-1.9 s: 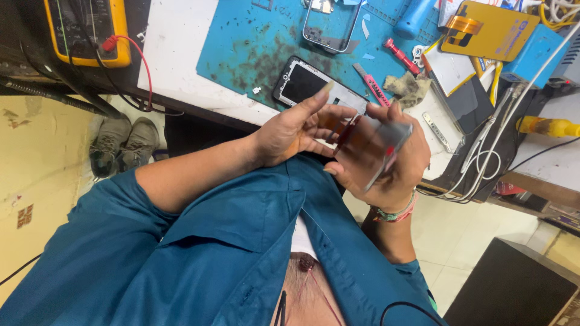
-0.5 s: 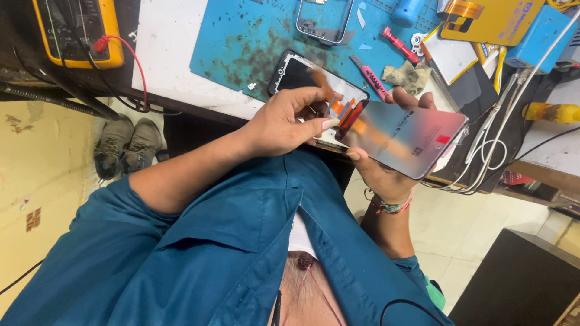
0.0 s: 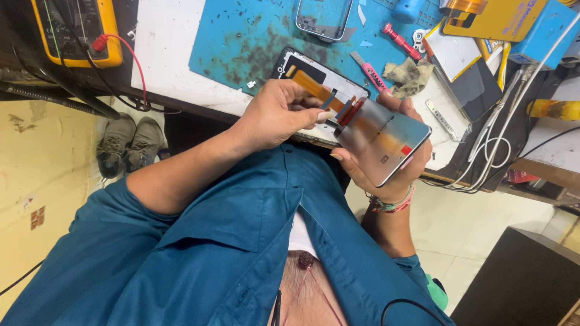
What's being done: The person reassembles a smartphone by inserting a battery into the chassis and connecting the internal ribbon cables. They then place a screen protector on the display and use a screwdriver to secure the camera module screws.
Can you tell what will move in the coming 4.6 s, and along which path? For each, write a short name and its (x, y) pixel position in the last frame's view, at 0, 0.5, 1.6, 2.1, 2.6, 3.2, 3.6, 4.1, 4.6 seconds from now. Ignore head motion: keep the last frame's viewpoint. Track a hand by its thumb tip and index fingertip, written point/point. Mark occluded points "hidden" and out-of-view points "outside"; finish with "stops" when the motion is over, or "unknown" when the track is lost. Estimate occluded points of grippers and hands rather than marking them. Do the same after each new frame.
replacement phone screen with orange ribbon cable: (383, 140) (392, 139) (420, 124) (419, 125) (368, 106) (323, 90) (321, 82) (329, 82) hidden
smartphone chassis with exposed circuit board: (320, 86) (320, 86) (319, 81) (323, 83) (328, 87) (312, 84) (311, 81) (309, 77) (307, 73)
left hand: (324, 115)/(328, 100) (305, 117)/(298, 47) (309, 112)/(306, 40) (307, 110)/(304, 36) (311, 124)/(315, 46) (306, 136)/(319, 51) (292, 62)/(304, 50) (289, 64)/(297, 47) (287, 43)/(321, 29)
right hand: (332, 154)/(417, 114) (343, 150)/(419, 99) (370, 146)/(444, 91) (370, 148)/(438, 92) (335, 138)/(394, 76) (309, 130)/(336, 86) (316, 119)/(375, 72) (371, 106)/(357, 95) (342, 123)/(337, 108)

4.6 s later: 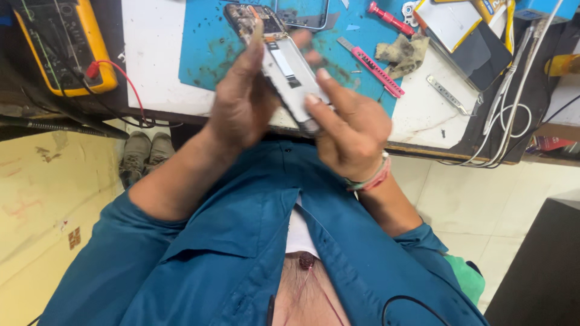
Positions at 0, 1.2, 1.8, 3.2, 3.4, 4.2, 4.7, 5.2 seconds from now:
smartphone chassis with exposed circuit board: (279, 68) (263, 69) (264, 70) (305, 106) (306, 106) (309, 108) (307, 106) (306, 102)
left hand: (249, 41)/(288, 19) (238, 33)/(282, 29) (225, 37)/(282, 37) (298, 110)/(303, 73) (298, 111)/(305, 72) (308, 119)/(313, 81) (281, 117)/(311, 72) (272, 92)/(308, 76)
right hand: (323, 114)/(314, 99) (298, 130)/(300, 111) (290, 130)/(291, 115) (319, 94)/(335, 58) (321, 95)/(335, 59) (322, 94)/(339, 57) (310, 102)/(318, 98) (295, 115)/(299, 104)

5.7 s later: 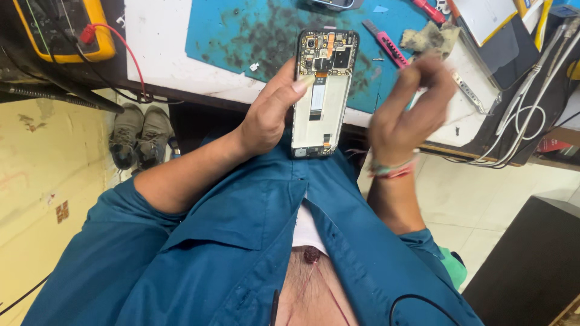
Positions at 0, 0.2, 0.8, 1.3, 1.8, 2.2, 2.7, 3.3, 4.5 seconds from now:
smartphone chassis with exposed circuit board: (322, 92) (325, 95) (327, 94) (326, 93) (324, 92) (325, 94) (326, 95) (328, 94) (338, 87)
left hand: (299, 83)/(328, 58) (308, 98)/(332, 60) (308, 98)/(332, 62) (311, 99)/(332, 61) (315, 102)/(331, 58) (320, 91)/(333, 64) (317, 94)/(334, 59) (322, 90)/(336, 66) (327, 103)/(332, 64)
right hand: (404, 69)/(415, 59) (387, 67)/(398, 49) (330, 107)/(344, 89) (332, 102)/(351, 87) (326, 100)/(355, 75) (326, 102)/(353, 77) (325, 101)/(348, 80) (331, 101)/(344, 88) (345, 89)/(368, 57)

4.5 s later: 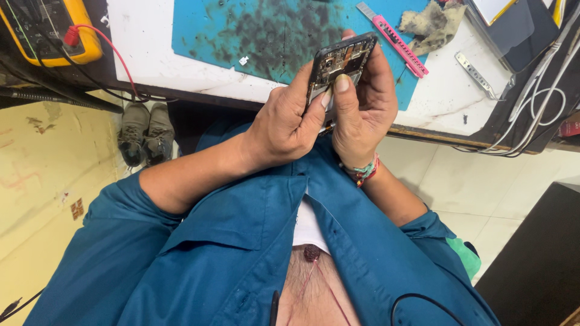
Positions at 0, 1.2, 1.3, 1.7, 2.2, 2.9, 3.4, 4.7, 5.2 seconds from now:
smartphone chassis with exposed circuit board: (335, 80) (331, 92) (330, 94) (333, 97) (334, 94) (262, 58) (259, 56) (301, 79) (298, 67)
white phone battery with yellow and orange edges: (492, 9) (492, 9) (492, 9) (492, 9) (492, 9) (492, 9) outside (271, 108) (278, 94)
left hand: (324, 97)/(329, 55) (323, 90)/(334, 64) (323, 91)/(337, 65) (326, 95)/(339, 68) (322, 104)/(330, 61) (254, 45)/(300, 16) (227, 32)/(297, 19) (277, 33)/(343, 55) (309, 64)/(337, 29)
right hand: (344, 82)/(368, 46) (358, 67)/(379, 24) (351, 72)/(393, 15) (335, 82)/(365, 28) (337, 72)/(377, 14) (321, 89)/(316, 82) (477, 41)/(508, 9) outside (334, 101)/(325, 93)

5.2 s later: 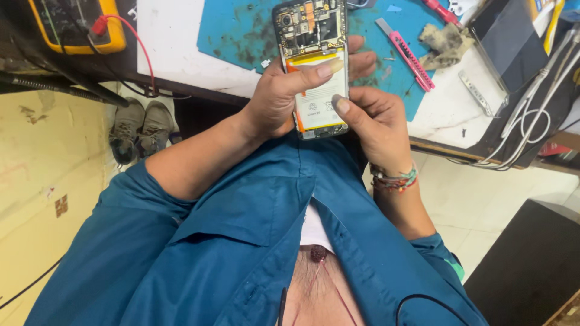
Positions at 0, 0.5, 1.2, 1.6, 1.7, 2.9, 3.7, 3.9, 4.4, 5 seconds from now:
smartphone chassis with exposed circuit board: (314, 71) (318, 68) (324, 80) (326, 82) (328, 85) (320, 73) (342, 123) (340, 125) (335, 133) (336, 104)
white phone battery with yellow and orange edges: (317, 92) (319, 92) (322, 102) (323, 96) (322, 97) (335, 101) (378, 106) (375, 107) (374, 111) hidden
left hand: (328, 68)/(355, 38) (330, 75)/(354, 40) (335, 95)/(346, 75) (336, 100)/(347, 82) (336, 98)/(345, 91) (333, 85)/(348, 57) (326, 119)/(329, 108) (322, 127)/(327, 119) (331, 148)/(338, 136) (323, 117)/(323, 100)
right hand: (345, 106)/(335, 98) (332, 108)/(335, 102) (347, 65)/(351, 40) (345, 66)/(351, 46) (343, 67)/(350, 48) (348, 51)/(370, 27) (356, 112)/(364, 103) (345, 116)/(360, 105) (346, 118)/(357, 108) (366, 122)/(356, 109)

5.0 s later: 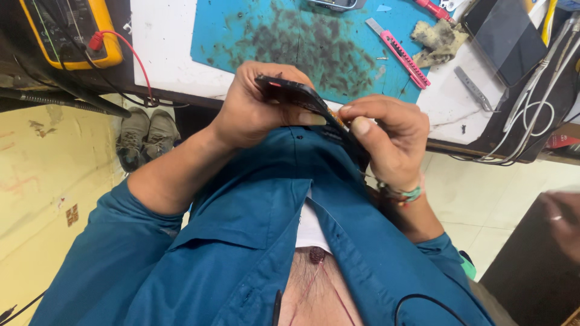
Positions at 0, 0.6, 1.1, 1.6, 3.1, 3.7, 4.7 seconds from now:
replacement phone screen with orange ribbon cable: (317, 113) (308, 120) (306, 116) (305, 115) (306, 115) (306, 115) (299, 84)
left hand: (313, 121)/(311, 104) (307, 119)/(311, 103) (304, 117)/(310, 99) (305, 115)/(311, 97) (306, 113)/(312, 96) (307, 112)/(314, 96) (299, 77)/(304, 63)
right hand: (356, 124)/(345, 112) (342, 128)/(337, 121) (340, 125)/(336, 119) (340, 124)/(336, 118) (342, 122)/(338, 118) (342, 122)/(338, 116) (340, 107)/(337, 83)

